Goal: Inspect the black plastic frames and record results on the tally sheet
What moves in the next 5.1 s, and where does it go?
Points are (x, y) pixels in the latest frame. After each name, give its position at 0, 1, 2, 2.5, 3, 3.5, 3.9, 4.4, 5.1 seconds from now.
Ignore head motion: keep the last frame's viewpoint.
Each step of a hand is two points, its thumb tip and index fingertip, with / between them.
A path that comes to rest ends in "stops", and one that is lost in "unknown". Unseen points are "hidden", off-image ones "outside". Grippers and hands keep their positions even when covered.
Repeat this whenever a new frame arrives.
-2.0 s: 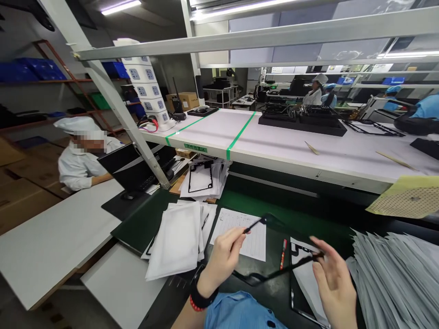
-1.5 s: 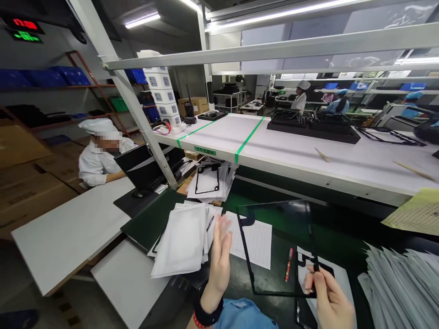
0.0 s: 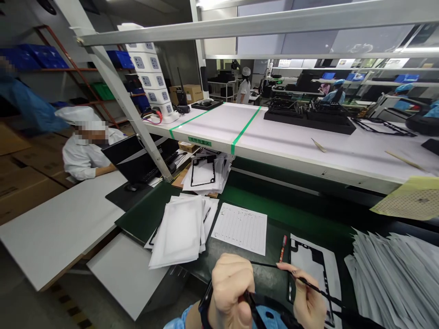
black plastic frame: (295, 300) (291, 287) (305, 278) (310, 304) (307, 303) (303, 297) (280, 266) (302, 287) (317, 295)
left hand: (247, 306)/(242, 302) (278, 306)/(272, 289) (270, 255)/(284, 244) outside/(273, 326) outside/(261, 312) (249, 310)/(227, 286) (217, 236)/(236, 258) (257, 296)/(275, 275) (217, 268)/(221, 292)
right hand: (299, 275)/(287, 277) (367, 300)/(339, 297) (345, 304)/(324, 300) unknown

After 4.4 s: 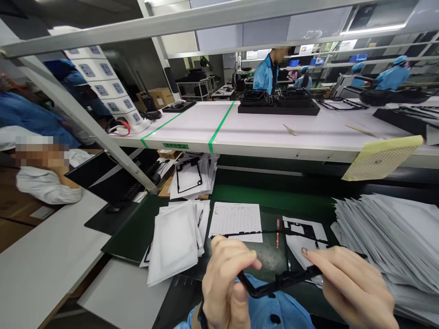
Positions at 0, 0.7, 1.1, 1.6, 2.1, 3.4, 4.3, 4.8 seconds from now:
black plastic frame: (281, 260) (292, 263) (299, 273) (299, 276) (284, 251) (272, 255) (312, 264) (273, 247)
left hand: (238, 279)/(256, 256) (195, 264)/(210, 286) (178, 260)/(195, 284) (173, 245)/(186, 269) (238, 230)/(246, 226) (265, 220)/(264, 226) (237, 216)/(234, 218) (232, 220)/(238, 213)
right hand: (327, 256)/(301, 257) (365, 250)/(361, 259) (403, 277)/(384, 268) (370, 284)/(350, 266) (328, 250)/(310, 256) (296, 217)/(289, 214) (302, 222)/(290, 216) (308, 225)/(296, 213)

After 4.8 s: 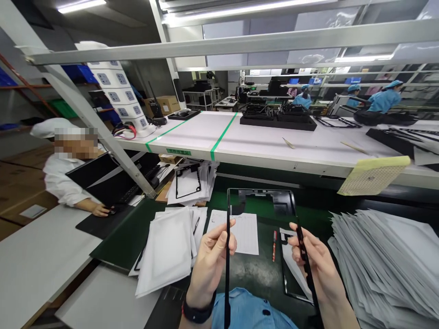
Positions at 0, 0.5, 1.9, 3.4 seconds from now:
black plastic frame: (268, 256) (287, 246) (170, 240) hidden
white foam sleeve: (405, 242) (405, 242) outside (166, 250)
left hand: (230, 228)/(235, 221) (228, 236)/(233, 240) (211, 238)/(212, 235) (182, 233)/(180, 226)
right hand: (302, 236)/(291, 224) (314, 252)/(303, 247) (436, 256)/outside (296, 250)/(293, 249)

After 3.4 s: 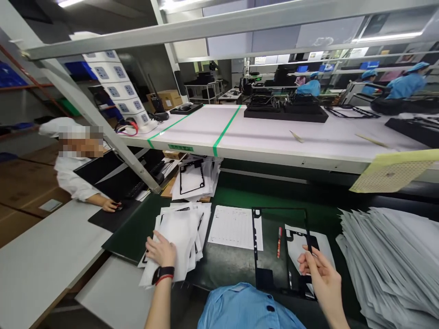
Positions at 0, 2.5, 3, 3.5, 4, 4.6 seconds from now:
black plastic frame: (283, 251) hidden (259, 273) (258, 252) (245, 286) (274, 299)

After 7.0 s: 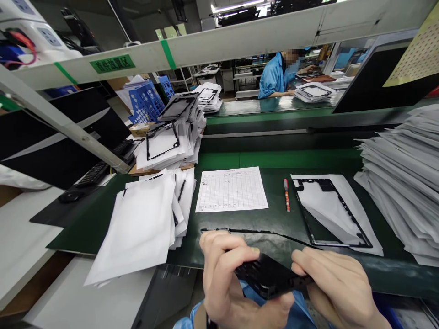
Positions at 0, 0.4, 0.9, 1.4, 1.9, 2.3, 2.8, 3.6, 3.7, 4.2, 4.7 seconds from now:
black plastic frame: (264, 260) (267, 246) (290, 256) (289, 256) (264, 257) (258, 256) (264, 258) (284, 247) (295, 257) (306, 264) (285, 254)
left hand: (301, 278)/(261, 255) (204, 256)/(217, 247) (170, 245)/(212, 243) (223, 291)/(261, 269) (244, 297)/(260, 257) (250, 293)/(260, 256) (240, 301)/(254, 252) (187, 267)/(219, 234) (174, 265)/(210, 235) (172, 255)/(209, 235) (254, 248)/(274, 237)
right hand: (311, 254)/(287, 267) (326, 249)/(309, 262) (379, 262)/(376, 269) (346, 231)/(351, 241) (308, 231)/(307, 230) (301, 231)/(300, 231) (315, 226)/(311, 229) (355, 242)/(348, 241) (398, 264)/(380, 261) outside/(413, 281) (336, 262)/(318, 270)

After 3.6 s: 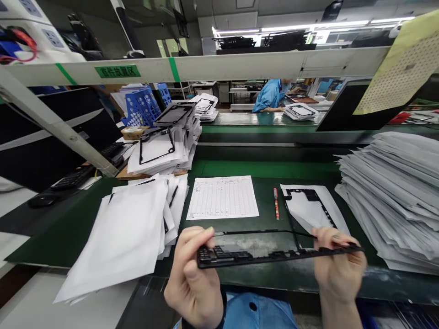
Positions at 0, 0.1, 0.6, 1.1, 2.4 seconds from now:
black plastic frame: (274, 247) (283, 255) (292, 258) (275, 253) (270, 272)
left hand: (189, 264)/(217, 234) (176, 263)/(209, 236) (173, 254)/(205, 237) (248, 249)/(266, 238) (247, 295)/(247, 281)
right hand: (332, 242)/(328, 243) (363, 258)/(351, 258) (389, 261)/(372, 269) (317, 258)/(302, 267) (304, 263)/(309, 257)

